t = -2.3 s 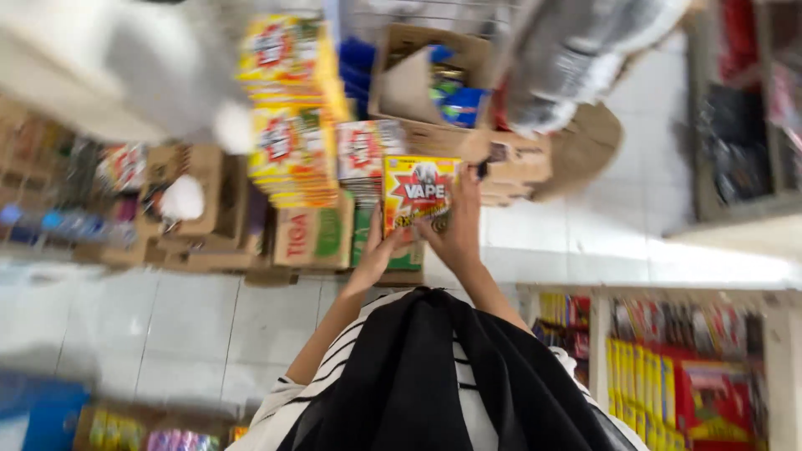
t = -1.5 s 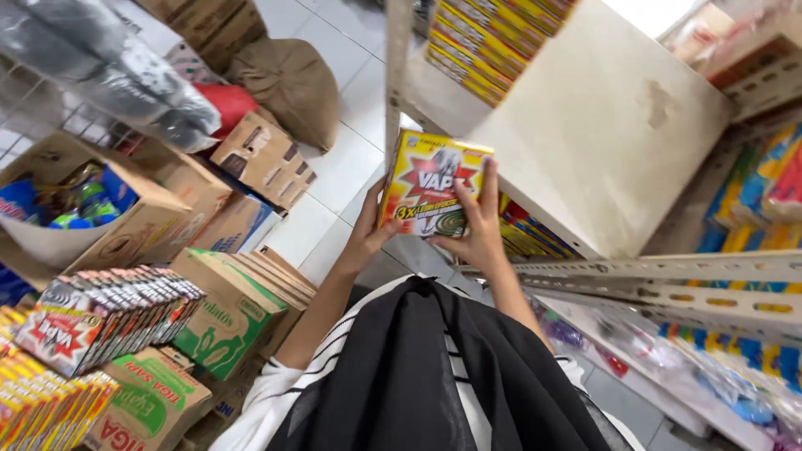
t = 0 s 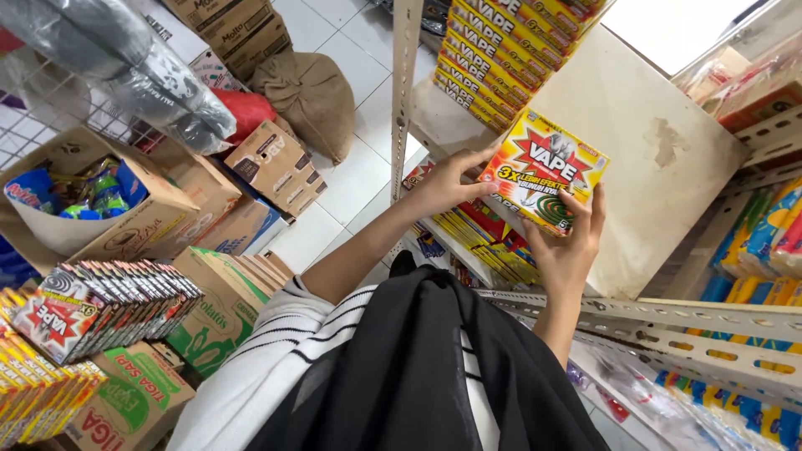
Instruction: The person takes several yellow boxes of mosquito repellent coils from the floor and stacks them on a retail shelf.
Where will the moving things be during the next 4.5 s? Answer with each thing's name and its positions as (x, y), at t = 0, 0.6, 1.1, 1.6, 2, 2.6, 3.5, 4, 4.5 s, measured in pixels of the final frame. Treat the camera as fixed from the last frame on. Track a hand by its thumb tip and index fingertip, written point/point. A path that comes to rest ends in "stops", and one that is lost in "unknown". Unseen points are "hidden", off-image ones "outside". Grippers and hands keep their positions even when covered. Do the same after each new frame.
yellow VAPE mosquito coil boxes: (543, 172) (562, 164) (613, 62) (611, 45) (603, 86) stops
yellow VAPE mosquito coil boxes: outside outside outside outside outside outside outside outside (190, 316)
left hand: (497, 190)/(496, 146) (508, 178)/(517, 157) (538, 115)/(561, 80) (561, 112)/(583, 70) (423, 210)/(436, 190) (110, 382)/(93, 366) outside (10, 425)/outside (212, 332)/(209, 298)
right hand: (527, 223)/(563, 196) (541, 215)/(556, 201) (602, 95)/(603, 88) (604, 70)/(601, 64) (524, 141)/(529, 135) (139, 311)/(132, 299) outside outside (214, 336)/(198, 300)

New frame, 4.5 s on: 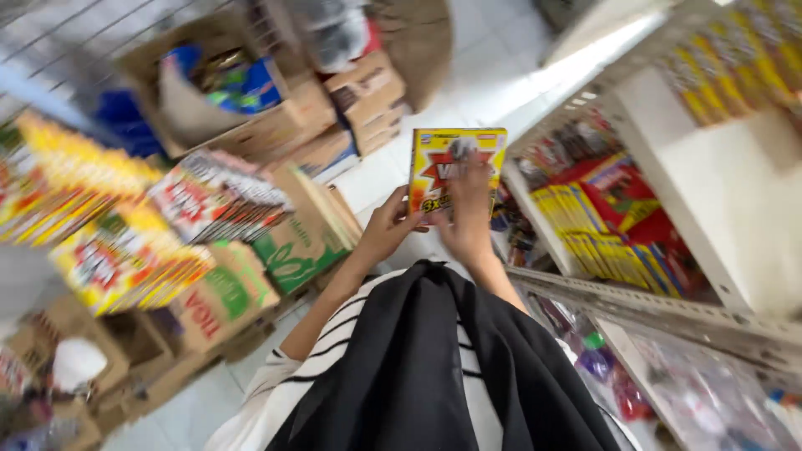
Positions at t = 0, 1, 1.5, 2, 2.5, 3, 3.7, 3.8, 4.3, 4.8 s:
yellow VAPE mosquito coil boxes: (456, 173) (779, 171) (794, 120) outside outside stops
yellow VAPE mosquito coil boxes: (110, 254) (110, 254) (110, 254) (110, 254) (110, 254) (110, 254) (110, 254) (110, 254) (133, 276) (191, 302)
left hand: (422, 210)/(418, 180) (726, 187)/(754, 127) (761, 154)/(793, 93) (801, 144)/outside (582, 178)/(614, 151) (395, 246)/(385, 224) (210, 334)/(176, 325) (195, 333)/(162, 319) (174, 304)/(151, 311) (226, 312)/(195, 302)
right hand: (433, 211)/(447, 167) outside outside outside outside (498, 198)/(490, 187) (277, 261)/(266, 254) (250, 262)/(240, 249) (214, 257)/(219, 249) (270, 314)/(266, 272)

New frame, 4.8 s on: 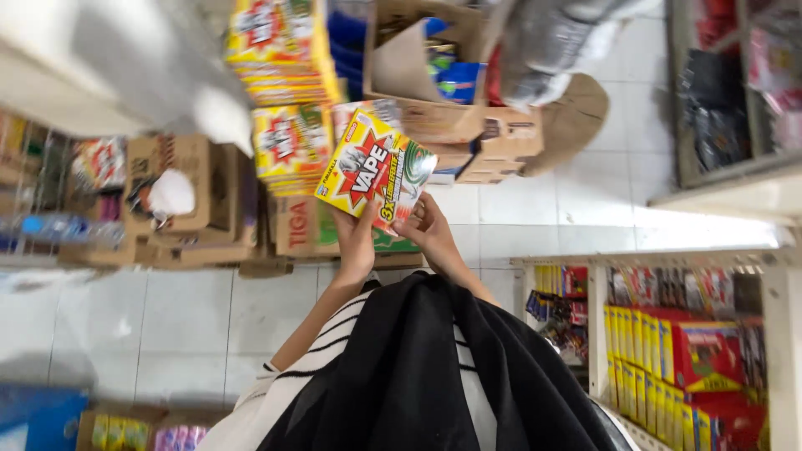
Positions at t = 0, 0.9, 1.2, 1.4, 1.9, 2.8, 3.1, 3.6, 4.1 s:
yellow VAPE mosquito coil boxes: (375, 172) (694, 292) (793, 325) outside outside outside outside outside outside
left hand: (373, 201)/(347, 179) (658, 276)/(660, 255) (743, 301)/(745, 272) outside outside outside outside outside outside
right hand: (397, 226)/(408, 193) (729, 345)/(779, 337) (699, 332)/(795, 360) (761, 353)/outside outside outside outside outside outside

